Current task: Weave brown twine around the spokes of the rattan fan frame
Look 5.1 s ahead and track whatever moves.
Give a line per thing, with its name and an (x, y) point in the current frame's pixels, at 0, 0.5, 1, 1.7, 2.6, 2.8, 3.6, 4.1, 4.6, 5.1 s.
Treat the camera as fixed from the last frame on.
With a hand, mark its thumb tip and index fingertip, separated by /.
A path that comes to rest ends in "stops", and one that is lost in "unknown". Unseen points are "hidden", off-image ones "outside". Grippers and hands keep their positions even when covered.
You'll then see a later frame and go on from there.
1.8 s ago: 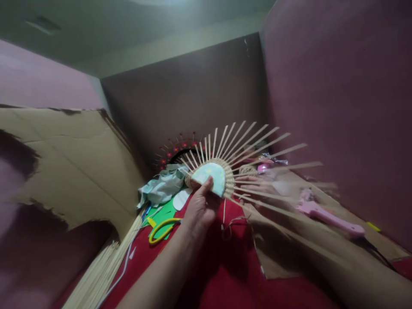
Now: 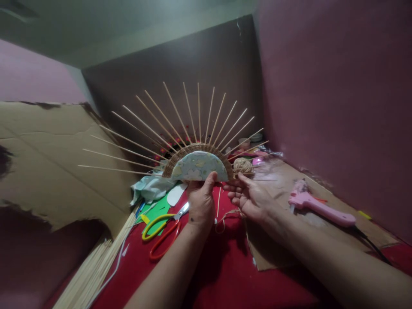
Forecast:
semicircular fan frame with spokes: (198, 160) (198, 159) (199, 162) (201, 163) (227, 165) (231, 167) (234, 164) (231, 157) (232, 162) (230, 166)
loose piece of brown twine: (223, 221) (223, 221) (223, 221) (223, 221) (223, 221) (223, 221) (223, 221) (223, 221) (228, 210) hidden
left hand: (216, 173)/(211, 169) (216, 173)/(212, 172) (215, 173)/(210, 170) (215, 175)/(210, 171) (204, 177)/(202, 173) (206, 179)/(203, 176) (217, 193)/(217, 184) (216, 189)/(216, 195) (228, 204)/(225, 208) (238, 217)/(248, 215)
right hand: (236, 174)/(230, 182) (234, 180)/(234, 178) (232, 179)/(235, 179) (227, 183)/(225, 183) (235, 174)/(233, 173) (236, 175)/(233, 172) (236, 173)/(238, 171) (233, 165)/(236, 163) (234, 170)/(235, 169) (233, 173)/(233, 172)

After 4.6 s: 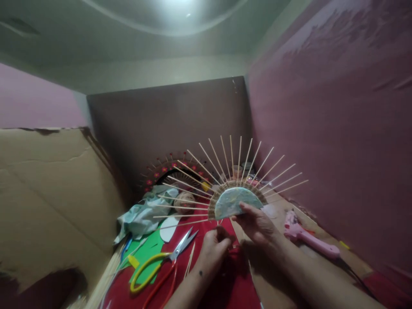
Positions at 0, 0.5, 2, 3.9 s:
semicircular fan frame with spokes: (236, 196) (234, 199) (245, 186) (244, 188)
loose piece of brown twine: (233, 245) hidden (211, 211) hidden
left hand: (232, 239)/(230, 244) (244, 254)/(253, 252) (175, 208)/(177, 208) unknown
right hand: (239, 204)/(239, 202) (237, 206)/(237, 205) (252, 194)/(253, 192) (250, 194)/(249, 191)

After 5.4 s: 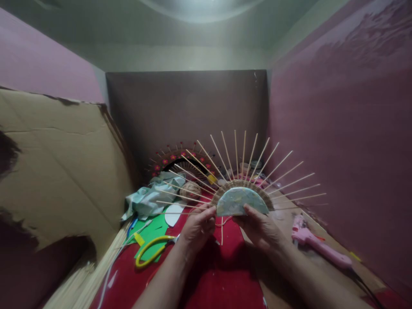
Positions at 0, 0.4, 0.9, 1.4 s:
left hand: (216, 209)/(212, 210) (218, 209)/(214, 214) (222, 212)/(219, 218) (218, 208)/(214, 218)

